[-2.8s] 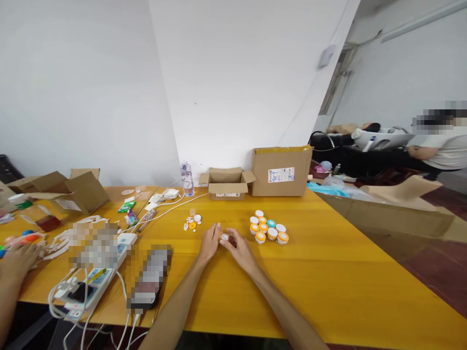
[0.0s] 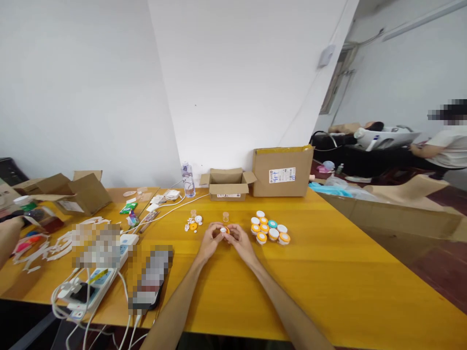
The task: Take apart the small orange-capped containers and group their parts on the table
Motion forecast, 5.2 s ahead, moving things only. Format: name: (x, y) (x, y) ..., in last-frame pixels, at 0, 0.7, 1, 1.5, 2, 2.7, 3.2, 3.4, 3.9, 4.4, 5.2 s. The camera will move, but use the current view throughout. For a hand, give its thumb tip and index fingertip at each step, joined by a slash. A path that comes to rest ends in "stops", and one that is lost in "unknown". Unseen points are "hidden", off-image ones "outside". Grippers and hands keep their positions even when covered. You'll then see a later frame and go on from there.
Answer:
orange cap: (225, 231) (228, 234) (228, 234) (220, 244) (218, 247) stops
left hand: (227, 232)/(225, 232) (227, 234)/(227, 235) (221, 230)/(222, 231) (217, 227)/(216, 225) (226, 231)/(224, 229) (229, 235)/(228, 232) (221, 229)/(221, 228) stops
right hand: (223, 233)/(225, 230) (221, 235)/(224, 235) (222, 235)/(224, 234) (218, 249)/(219, 243) (226, 230)/(224, 233) (229, 227)/(228, 240) (229, 227)/(228, 236) (230, 227)/(229, 233) (226, 231)/(223, 230) (226, 231)/(223, 237) (229, 226)/(228, 240)

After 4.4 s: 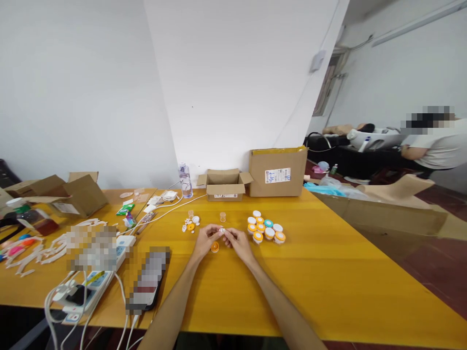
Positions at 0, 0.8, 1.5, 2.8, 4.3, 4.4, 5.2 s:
orange cap: (215, 247) (215, 247) (215, 247) (217, 241) (228, 234) (229, 235) (221, 249)
left hand: (223, 233)/(221, 231) (221, 231)/(221, 230) (218, 230)/(220, 227) (222, 245)/(222, 230) (222, 244)/(223, 231) stops
right hand: (223, 231)/(220, 237) (226, 226)/(224, 240) (225, 233)/(222, 228) (217, 241)/(216, 243) (226, 232)/(223, 234) (228, 236)/(225, 238) (223, 237)/(220, 241)

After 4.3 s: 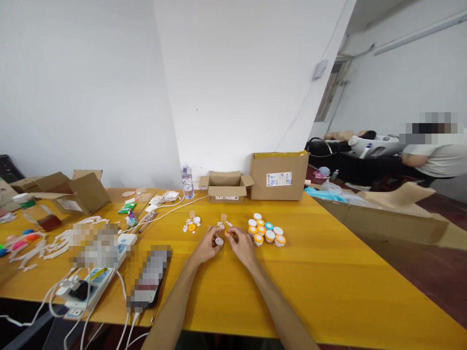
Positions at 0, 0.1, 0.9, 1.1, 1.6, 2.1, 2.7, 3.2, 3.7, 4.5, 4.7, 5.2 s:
orange cap: (229, 235) (230, 236) (223, 250) stops
left hand: (223, 245)/(224, 232) (222, 245)/(224, 232) (221, 242)/(225, 234) (222, 241)/(226, 235) (219, 240)/(223, 242) (219, 239)/(220, 241) (218, 233)/(216, 236) (218, 241)/(219, 236) (219, 242)/(219, 237) (217, 239)/(218, 237) (217, 239)/(218, 236) (219, 245)/(223, 238)
right hand: (227, 234)/(224, 236) (228, 238)/(225, 239) (224, 238)/(220, 242) (225, 239)/(221, 243) (225, 240)/(222, 243) (226, 235)/(223, 238) (222, 239)/(219, 241) (222, 242)/(215, 244) (224, 242)/(215, 243) (221, 241)/(216, 242) (221, 242)/(215, 243) (224, 238)/(220, 242)

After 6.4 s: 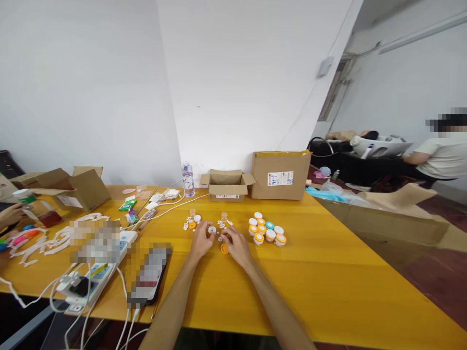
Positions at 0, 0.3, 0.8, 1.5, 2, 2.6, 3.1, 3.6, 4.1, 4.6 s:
orange cap: (224, 249) (224, 249) (224, 249) (224, 249) (224, 249) (224, 249) (226, 244) (227, 236) (227, 232) (227, 232)
left hand: (213, 233)/(215, 228) (215, 235)/(218, 235) (223, 238)/(224, 235) (222, 236)/(225, 236) (221, 236)/(224, 236) (218, 236)/(222, 234) (218, 238)/(222, 237) (216, 236)/(221, 231) (215, 234)/(220, 226) (220, 234)/(221, 220)
right hand: (223, 235)/(219, 238) (221, 239)/(217, 242) (222, 230)/(219, 234) (221, 233)/(219, 237) (223, 233)/(222, 236) (228, 233)/(224, 236) (220, 246)/(223, 240) (225, 239)/(221, 235) (228, 236)/(223, 226) (225, 237)/(226, 221)

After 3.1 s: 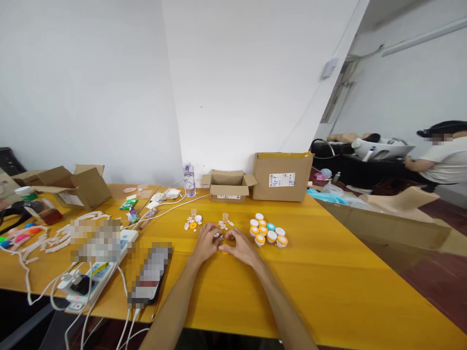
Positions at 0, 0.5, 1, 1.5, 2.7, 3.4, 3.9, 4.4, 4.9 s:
orange cap: (227, 245) (229, 237) (228, 233) (228, 233) (228, 225) stops
round white plastic insert: (217, 234) (216, 234) (217, 230) (220, 229) (222, 221) (220, 218) stops
small orange-capped container: (254, 230) (254, 230) (254, 230) (254, 230) (254, 230) hidden hidden hidden (234, 242)
left hand: (218, 239)/(223, 237) (217, 236)/(222, 232) (216, 234)/(221, 227) (221, 235)/(222, 221) (223, 219)/(220, 209) (231, 241)/(230, 227) (232, 240)/(231, 224) (229, 240)/(229, 223) (235, 249)/(238, 232)
right hand: (220, 246)/(224, 241) (226, 240)/(222, 236) (229, 237)/(224, 227) (226, 238)/(227, 222) (227, 228)/(226, 211) (240, 234)/(239, 221) (248, 237)/(248, 222) (249, 240)/(242, 231) (242, 247)/(230, 235)

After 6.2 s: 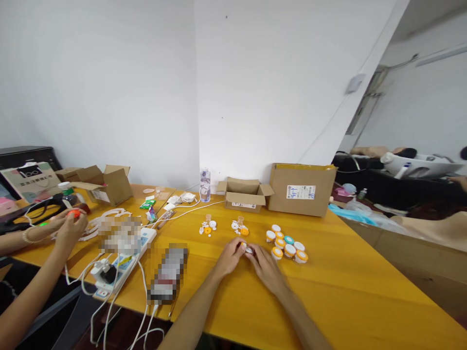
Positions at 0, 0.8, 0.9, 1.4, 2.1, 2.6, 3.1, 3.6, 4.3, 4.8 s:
small orange-capped container: (248, 250) (248, 251) (248, 251) (247, 250) (247, 251) (246, 250) (241, 246) stops
left hand: (246, 244)/(248, 247) (246, 243)/(246, 251) (246, 244)/(246, 252) (243, 242)/(244, 251) (245, 243)/(245, 252) (250, 254)/(249, 253) (246, 249)/(243, 248) (245, 249)/(243, 247) (245, 245)/(243, 244) (244, 243)/(243, 240)
right hand: (249, 254)/(245, 248) (247, 255)/(245, 251) (247, 254)/(244, 251) (247, 254)/(243, 248) (247, 256)/(245, 251) (248, 256)/(243, 255) (254, 246)/(258, 230) (262, 240)/(262, 234) (248, 254)/(246, 238) (243, 249)/(243, 247)

